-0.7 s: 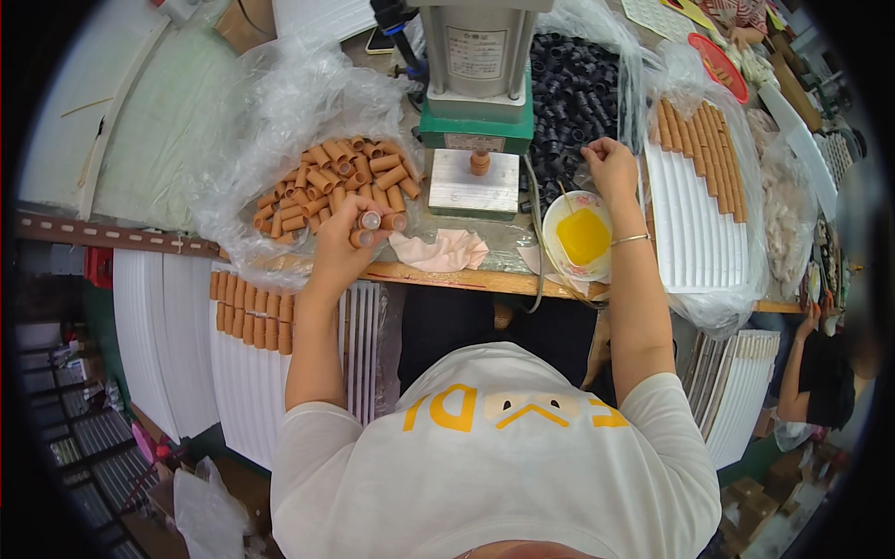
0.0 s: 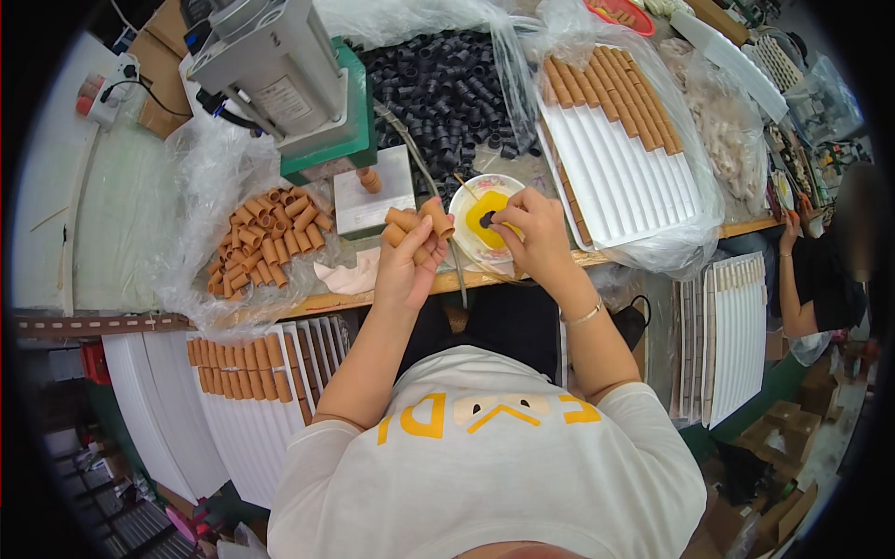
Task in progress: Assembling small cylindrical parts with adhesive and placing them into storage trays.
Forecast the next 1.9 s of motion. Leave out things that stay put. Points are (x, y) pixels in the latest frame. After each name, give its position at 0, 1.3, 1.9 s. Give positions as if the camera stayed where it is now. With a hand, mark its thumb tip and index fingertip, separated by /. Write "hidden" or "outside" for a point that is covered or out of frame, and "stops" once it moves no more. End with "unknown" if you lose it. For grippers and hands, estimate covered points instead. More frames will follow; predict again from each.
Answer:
bunch of tan tubes: (418, 231) (364, 223) (354, 231)
black plastic insert: (488, 219) (409, 213) (397, 225)
tan cylindrical cap: (592, 98) (582, 99) (413, 228)
left hand: (430, 221)/(418, 209) (379, 217)/(352, 210) (377, 224)/(349, 216)
right hand: (500, 230)/(501, 223) (580, 108)/(591, 108) (411, 244)/(409, 217)

